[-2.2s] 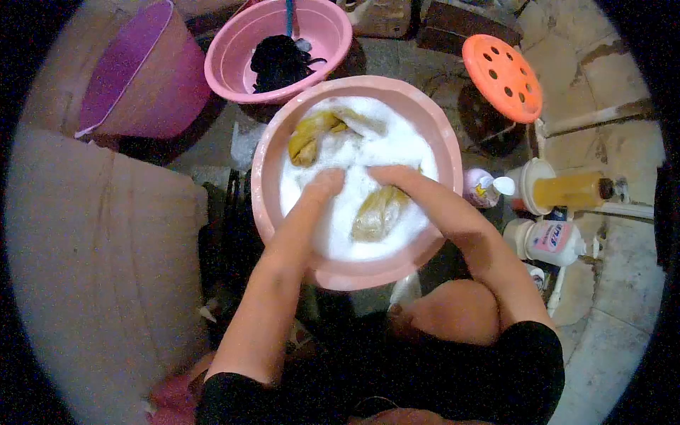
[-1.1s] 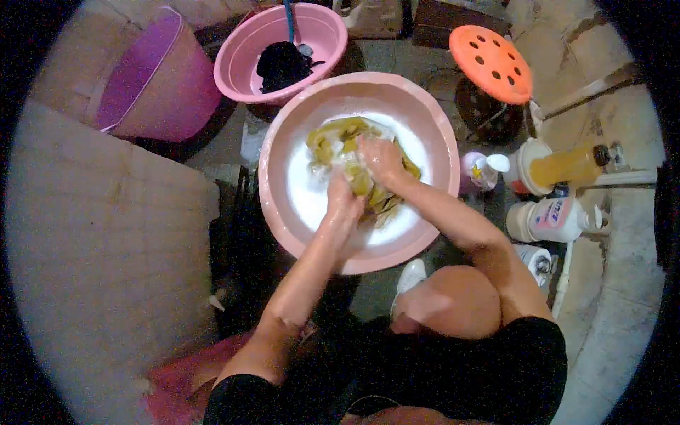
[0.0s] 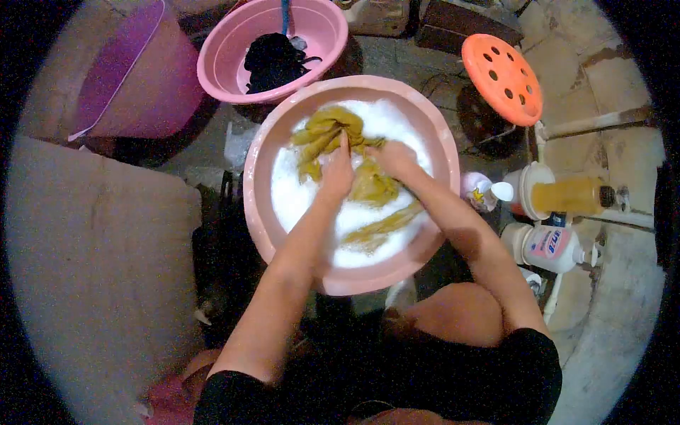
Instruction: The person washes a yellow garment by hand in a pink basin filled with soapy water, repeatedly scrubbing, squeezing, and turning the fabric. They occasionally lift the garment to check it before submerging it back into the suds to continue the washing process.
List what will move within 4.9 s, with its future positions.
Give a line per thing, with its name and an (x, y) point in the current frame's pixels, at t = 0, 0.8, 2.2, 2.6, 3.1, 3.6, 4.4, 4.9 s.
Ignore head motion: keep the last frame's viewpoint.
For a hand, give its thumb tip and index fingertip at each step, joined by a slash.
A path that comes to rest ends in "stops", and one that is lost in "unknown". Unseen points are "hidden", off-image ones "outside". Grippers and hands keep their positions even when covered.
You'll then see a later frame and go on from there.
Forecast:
yellow garment: (351, 165) (356, 173) (336, 154) (347, 150) (344, 186) (363, 191) (360, 207) (327, 180)
left hand: (356, 153)/(337, 126) (327, 168)/(338, 163) (352, 169)/(339, 149) (345, 148)/(334, 144) (323, 176)/(336, 166) (379, 215)/(372, 198) (343, 188)/(332, 171) (361, 216)/(380, 190)
right hand: (373, 145)/(386, 148) (343, 157)/(343, 157) (359, 184)/(359, 178) (370, 146)/(374, 132) (338, 171)/(343, 175) (374, 129)/(375, 124) (360, 183)/(357, 170) (378, 133)/(382, 119)

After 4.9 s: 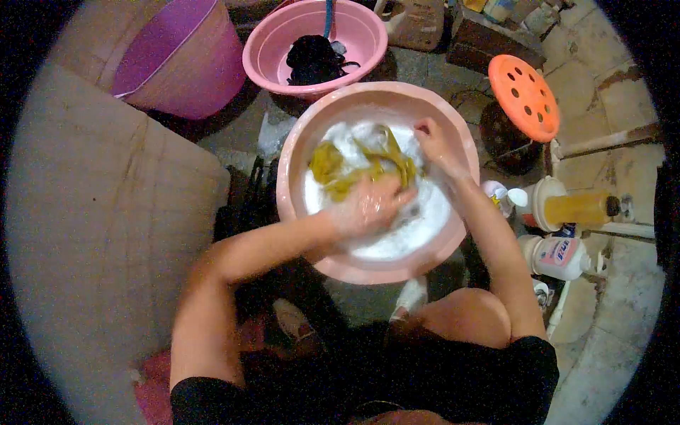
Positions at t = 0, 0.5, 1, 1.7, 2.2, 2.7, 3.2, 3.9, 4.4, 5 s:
yellow garment: (359, 168) (365, 203) (358, 173) (351, 204) (371, 176) (368, 192) (356, 192) (363, 202) (375, 181) (362, 205)
left hand: (387, 208)/(408, 183) (359, 214)/(357, 177) (378, 170)/(379, 159) (344, 192)/(342, 177) (377, 180)/(385, 153) (355, 191)/(363, 179) (351, 132)/(348, 138) (360, 179)/(353, 154) (386, 149)/(368, 143) (374, 168)/(357, 152)
right hand: (407, 135)/(411, 124) (365, 186)/(368, 166) (385, 135)/(384, 138) (368, 194)/(370, 178) (398, 141)/(386, 136) (368, 207)/(370, 183) (377, 155)/(378, 143) (382, 197)/(384, 177) (384, 134)/(389, 142) (370, 185)/(379, 164)

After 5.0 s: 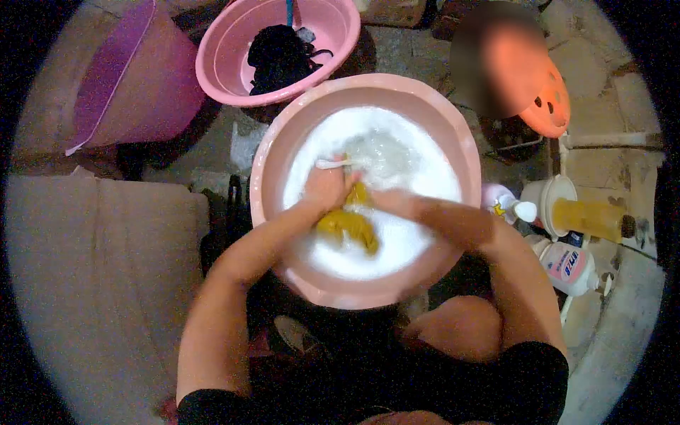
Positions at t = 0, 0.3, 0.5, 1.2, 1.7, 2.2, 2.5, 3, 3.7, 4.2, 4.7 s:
yellow garment: (351, 218) (354, 202) (356, 204) (342, 234) (363, 210) (363, 198) (346, 205) (374, 202) (380, 220) (379, 209) (344, 223)
left hand: (359, 177)/(338, 158) (339, 165)/(329, 159) (354, 153)/(334, 148) (341, 200)/(330, 188) (369, 183)/(354, 179) (344, 211)/(346, 175) (324, 175)/(329, 178) (341, 168)/(350, 179) (329, 185)/(358, 190) (339, 174)/(360, 184) (255, 166)/(305, 135)
right hand: (357, 195)/(366, 167) (357, 165)/(360, 147) (366, 142)/(363, 130) (364, 200)/(357, 186) (366, 137)/(375, 132) (362, 219)/(363, 190) (367, 177)/(367, 170) (391, 143)/(381, 143) (332, 229)/(342, 216) (378, 152)/(377, 160) (352, 212)/(351, 191)

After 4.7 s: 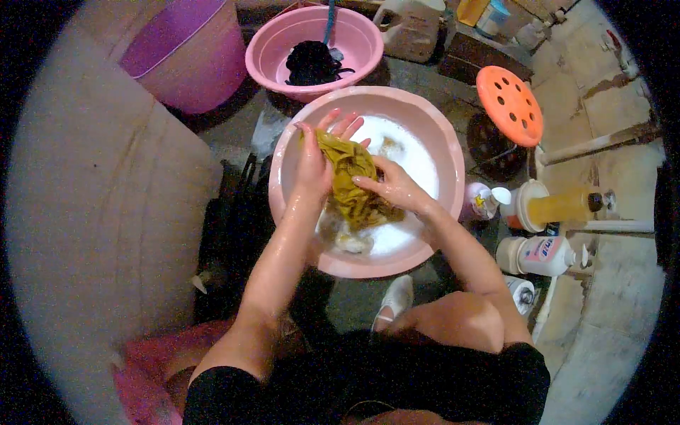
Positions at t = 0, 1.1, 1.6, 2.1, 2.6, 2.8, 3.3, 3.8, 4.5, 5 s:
yellow garment: (353, 181) (373, 157) (381, 155) (365, 177) (373, 186) (374, 179) (391, 194) (394, 153) (380, 172) (378, 177)
left hand: (297, 118)/(336, 108) (326, 117)/(332, 114) (324, 117)/(332, 116) (338, 139)/(321, 136) (334, 124)/(346, 122) (349, 142)/(363, 141) (347, 150)/(361, 158) (353, 62)/(383, 70) (371, 157)/(386, 155) (367, 157)/(381, 156)
right hand: (361, 173)/(360, 161) (446, 121)/(435, 118) (425, 116)/(421, 108) (373, 144)/(387, 127) (340, 137)/(350, 121) (354, 136)/(359, 140) (338, 184)/(343, 179) (400, 105)/(393, 71) (369, 161)/(371, 157) (374, 154)/(377, 157)

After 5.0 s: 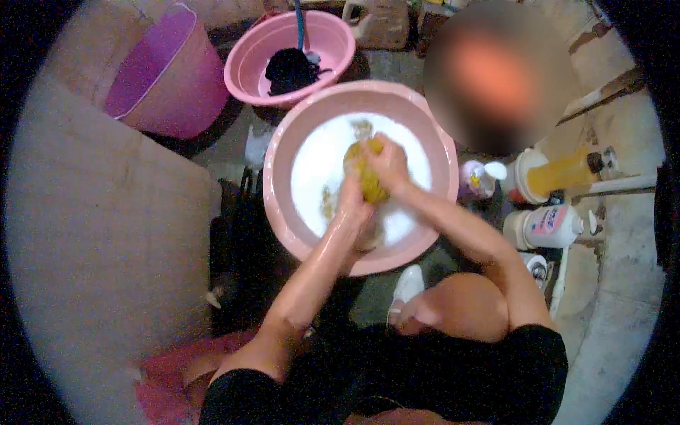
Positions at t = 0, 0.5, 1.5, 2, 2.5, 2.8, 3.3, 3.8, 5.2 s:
yellow garment: (367, 172) (363, 158) (362, 180) (375, 178) (366, 165) (367, 172) (366, 184) (360, 184) (370, 176)
left hand: (353, 154)/(367, 151) (334, 135)/(361, 130) (347, 159)/(364, 156) (353, 159)/(372, 158) (377, 163)/(374, 139) (379, 166)/(375, 162) (337, 153)/(354, 152) (338, 161)/(358, 157) (333, 122)/(356, 135)
right hand: (358, 150)/(363, 152) (370, 148)/(382, 120) (351, 171)/(364, 171) (363, 160)/(369, 163) (381, 162)/(390, 158) (386, 157)/(388, 155) (341, 164)/(346, 156) (349, 160)/(353, 158) (335, 167)/(335, 157)

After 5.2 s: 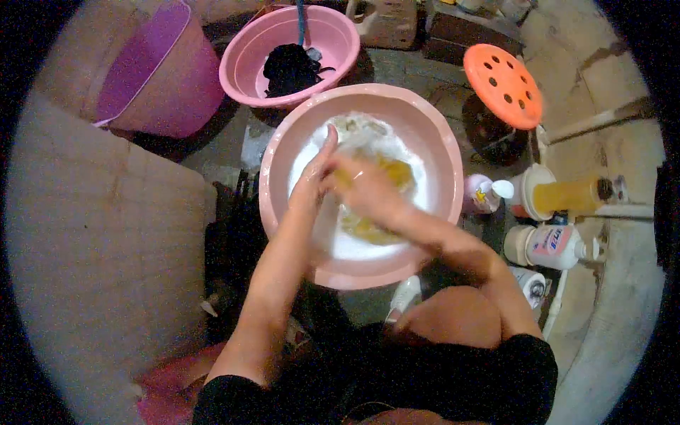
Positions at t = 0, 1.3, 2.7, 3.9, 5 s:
yellow garment: (372, 189) (380, 193) (372, 175) (368, 214) (366, 181)
left hand: (335, 129)/(358, 143) (354, 167)/(336, 151) (350, 161)/(346, 163) (357, 230)/(359, 201) (314, 187)/(304, 166)
right hand: (335, 181)/(336, 169) (377, 168)/(386, 149) (362, 158)/(370, 138) (367, 208)/(362, 178) (364, 184)/(362, 178)

